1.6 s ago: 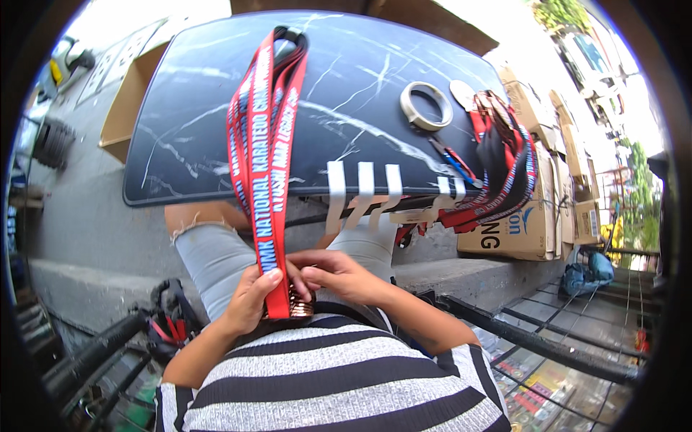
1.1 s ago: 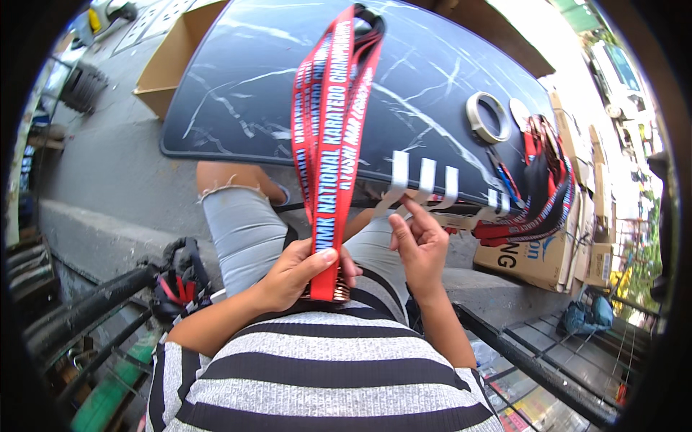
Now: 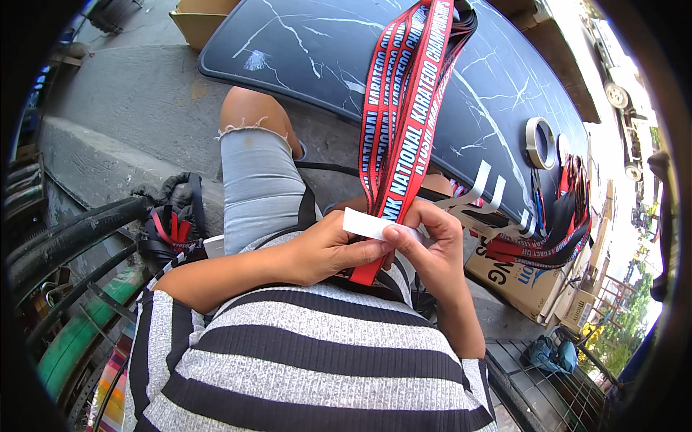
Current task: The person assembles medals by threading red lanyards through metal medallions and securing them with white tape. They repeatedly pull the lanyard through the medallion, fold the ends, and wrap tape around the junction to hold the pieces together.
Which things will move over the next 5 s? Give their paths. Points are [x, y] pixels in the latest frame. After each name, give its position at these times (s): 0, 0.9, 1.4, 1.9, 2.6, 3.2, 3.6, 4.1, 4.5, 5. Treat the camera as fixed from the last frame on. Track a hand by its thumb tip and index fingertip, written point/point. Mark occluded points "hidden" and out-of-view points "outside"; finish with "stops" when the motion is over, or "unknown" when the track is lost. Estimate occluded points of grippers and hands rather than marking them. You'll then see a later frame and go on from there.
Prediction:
bunch of medals with red lanyards: [407, 140] [410, 148] [407, 144] [411, 139] [410, 140] [410, 135] [411, 137] [405, 117] [394, 122] [394, 114]
strip of white tape: [374, 227] [375, 236] [368, 232] [370, 226] [381, 231] [375, 227] [374, 230] [373, 222] [363, 230] [362, 219]
left hand: [384, 250]/[392, 247] [391, 246]/[393, 263] [383, 244]/[392, 256] [380, 234]/[372, 215] [367, 223]/[358, 220] [362, 209]/[358, 217] [364, 213]/[362, 223] [377, 217]/[395, 200] [369, 221]/[378, 198] [347, 228]/[365, 197]
right hand: [383, 230]/[401, 241] [388, 239]/[398, 242] [386, 243]/[379, 224] [381, 234]/[386, 209] [383, 234]/[386, 216] [382, 228]/[381, 207] [383, 235]/[384, 214] [379, 227]/[380, 213] [372, 235]/[360, 221] [364, 218]/[355, 209]

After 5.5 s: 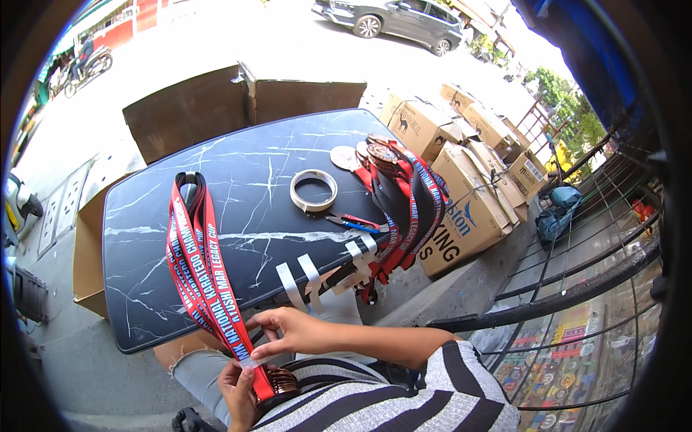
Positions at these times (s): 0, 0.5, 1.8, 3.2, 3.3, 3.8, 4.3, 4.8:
bunch of medals with red lanyards: [210, 292] [220, 304] [238, 294] [220, 282] [219, 280] [219, 283] [218, 289] [216, 294]
strip of white tape: [249, 363] [259, 357] [279, 348] hidden hidden hidden hidden hidden
left hand: [245, 369]/[250, 356] [253, 365]/[258, 356] [260, 358]/[248, 325] [263, 348]/[254, 317] [266, 348]/[258, 320] [265, 352]/[262, 332] [269, 354]/[243, 330] [269, 355]/[264, 333]
right hand: [254, 357]/[245, 335] [277, 349]/[275, 347] [275, 346]/[266, 342] [247, 350]/[249, 333] [251, 354]/[252, 337] [253, 362]/[251, 352] [255, 363]/[248, 363] [259, 364]/[255, 362]

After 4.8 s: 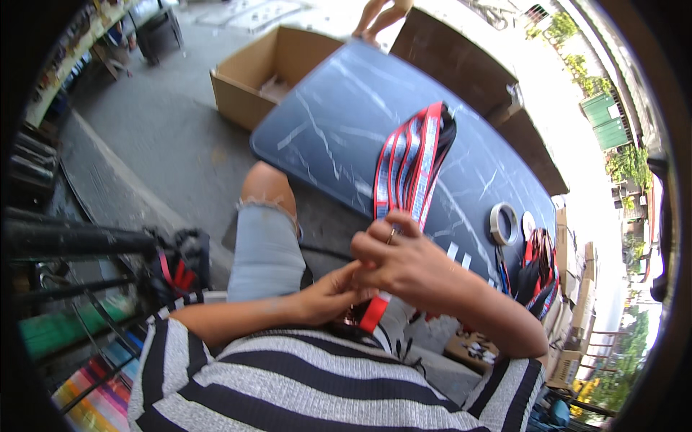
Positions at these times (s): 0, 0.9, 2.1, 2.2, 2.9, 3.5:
bunch of medals with red lanyards: [399, 211] [393, 226] [396, 227] [397, 227] [398, 212] [547, 358]
strip of white tape: hidden [376, 283] [370, 284] [371, 284] [369, 287] [416, 343]
left hand: [372, 289]/[382, 269] [378, 300]/[395, 266] [367, 297]/[382, 260] [367, 297]/[382, 260] [367, 293]/[378, 271] [415, 356]/[427, 341]
right hand: [376, 292]/[375, 287] [390, 291]/[390, 286] [373, 311]/[370, 291] [374, 311]/[370, 291] [453, 127]/[462, 109] unknown

